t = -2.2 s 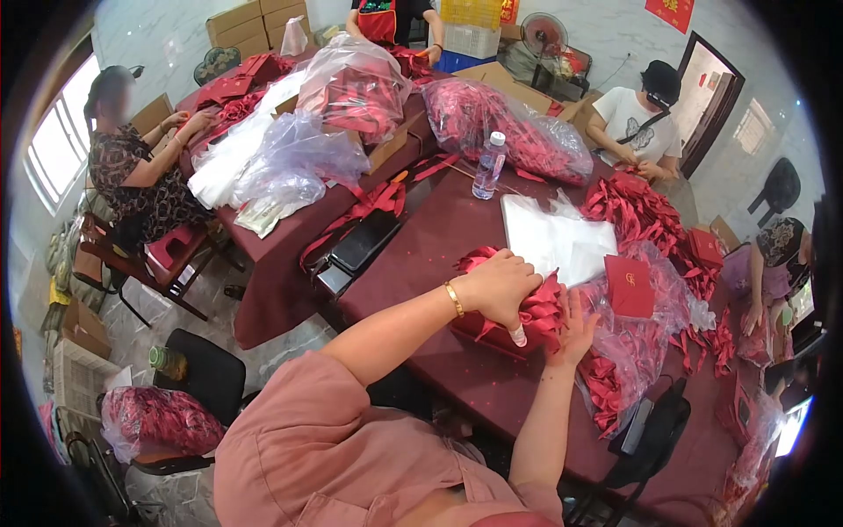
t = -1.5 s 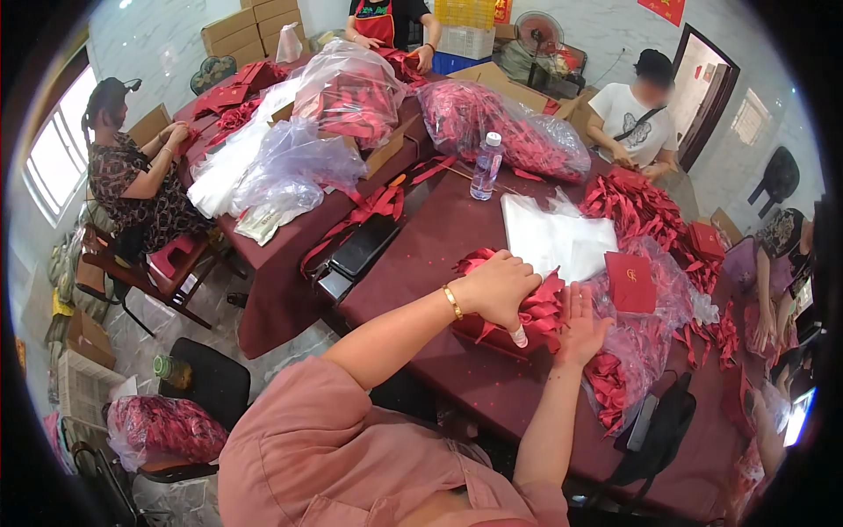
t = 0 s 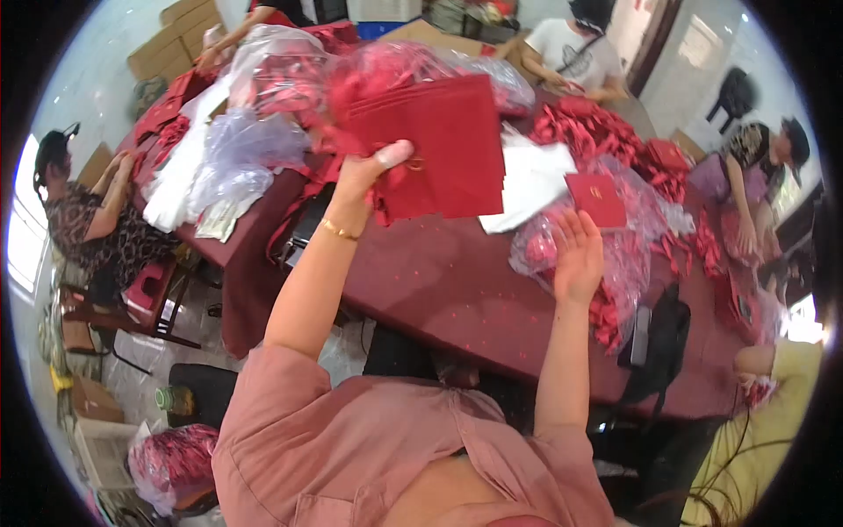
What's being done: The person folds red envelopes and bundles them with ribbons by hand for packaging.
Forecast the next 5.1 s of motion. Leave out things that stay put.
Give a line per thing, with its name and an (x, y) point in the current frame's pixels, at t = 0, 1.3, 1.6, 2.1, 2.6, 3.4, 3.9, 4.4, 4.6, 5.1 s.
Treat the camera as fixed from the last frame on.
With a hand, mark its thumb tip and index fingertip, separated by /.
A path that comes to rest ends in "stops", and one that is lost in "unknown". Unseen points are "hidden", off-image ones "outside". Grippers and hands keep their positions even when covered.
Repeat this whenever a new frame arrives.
stack of red envelopes with ribbons: (424, 148) (500, 261) (499, 257) (501, 277) (513, 286) (511, 283) (503, 276) (510, 278) stops
left hand: (406, 148)/(410, 144) (489, 247)/(480, 181) (436, 193)/(413, 147) (470, 268)/(487, 250) (498, 258)/(528, 235) (490, 284)/(543, 257) (482, 217)/(495, 165) (503, 246)/(536, 236) (501, 253)/(540, 242) (518, 290)/(550, 216)
right hand: (598, 235)/(582, 213) (508, 291)/(535, 272) (511, 294)/(542, 269) (502, 312)/(536, 285) (505, 320)/(547, 282) stops

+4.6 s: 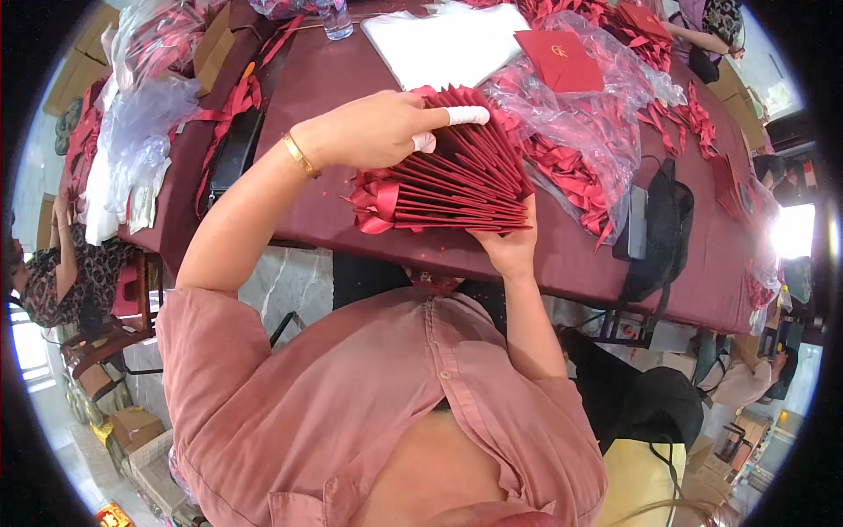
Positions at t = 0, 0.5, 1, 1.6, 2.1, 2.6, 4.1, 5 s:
stack of red envelopes with ribbons: (450, 169) (457, 169) (470, 181) (415, 152) (370, 127) (338, 100) (336, 123) (329, 105)
left hand: (429, 138)/(482, 115) (454, 187)/(482, 75) (439, 181)/(473, 146) (397, 205)/(393, 172) (336, 165)/(338, 136) (293, 156)/(314, 107) (319, 180)/(357, 124) (287, 131)/(299, 128)
right hand: (462, 225)/(506, 170) (463, 223)/(505, 171) (464, 214)/(500, 173) (507, 184)/(494, 125) (505, 155)/(508, 123) (466, 155)/(478, 154) (389, 156)/(362, 138) (391, 240)/(393, 237)

